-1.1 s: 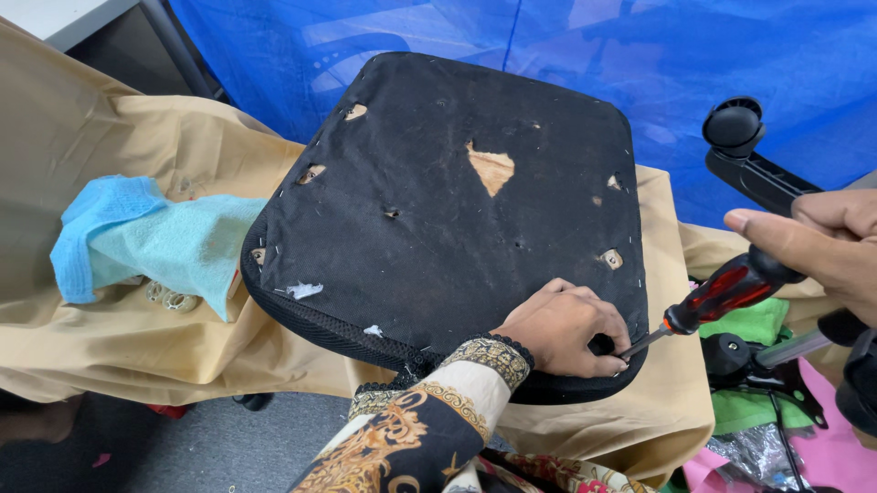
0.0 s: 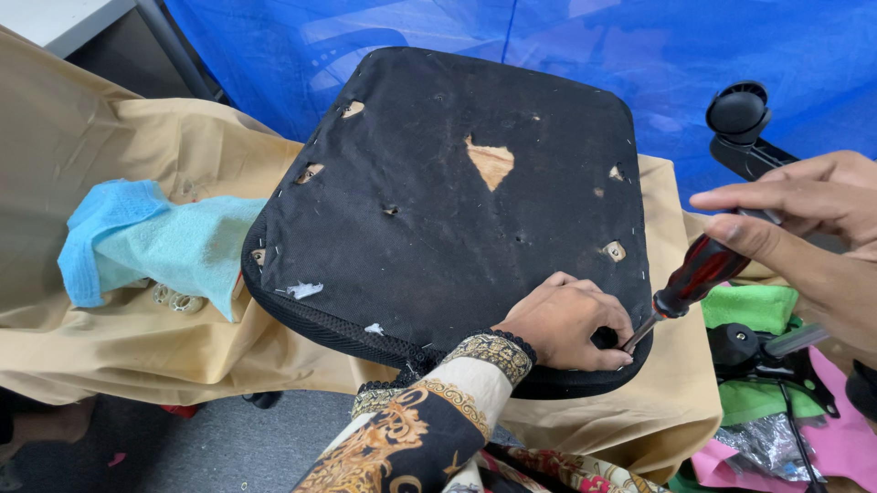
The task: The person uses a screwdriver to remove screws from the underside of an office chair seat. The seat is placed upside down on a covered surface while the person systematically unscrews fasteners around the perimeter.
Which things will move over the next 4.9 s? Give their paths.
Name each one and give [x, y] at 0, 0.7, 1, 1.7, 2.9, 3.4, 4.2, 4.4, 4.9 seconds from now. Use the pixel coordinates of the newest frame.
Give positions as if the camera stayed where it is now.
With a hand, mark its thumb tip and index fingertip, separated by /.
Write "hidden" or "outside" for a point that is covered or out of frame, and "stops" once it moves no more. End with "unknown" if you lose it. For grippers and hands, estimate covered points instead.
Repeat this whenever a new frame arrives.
right hand: [713, 226]/[696, 214] [738, 222]/[713, 175] [712, 220]/[713, 197] [722, 197]/[714, 177] [745, 202]/[724, 169] [728, 201]/[722, 161] [714, 204]/[709, 182] [728, 209]/[725, 174] [737, 204]/[740, 170]

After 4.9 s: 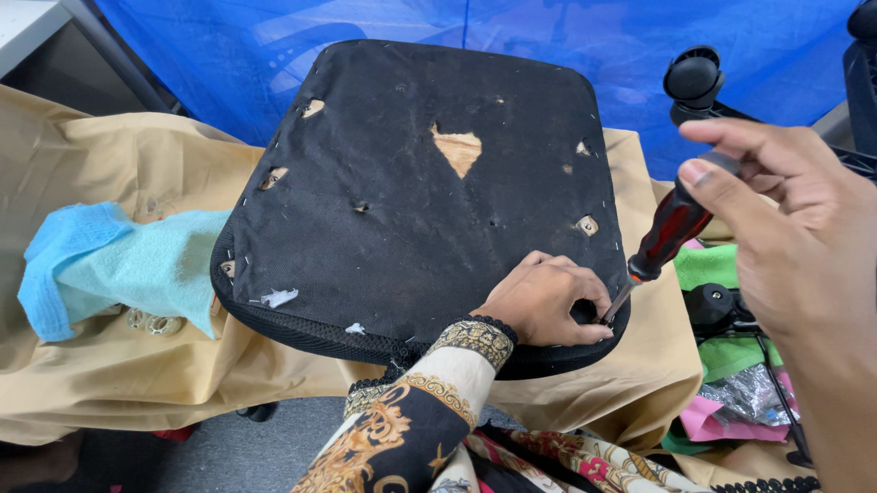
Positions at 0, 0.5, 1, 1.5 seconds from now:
left hand: [608, 338]/[596, 316] [598, 347]/[609, 288] stops
right hand: [696, 168]/[696, 134] [708, 170]/[709, 134] [722, 172]/[696, 148] [732, 167]/[696, 151]

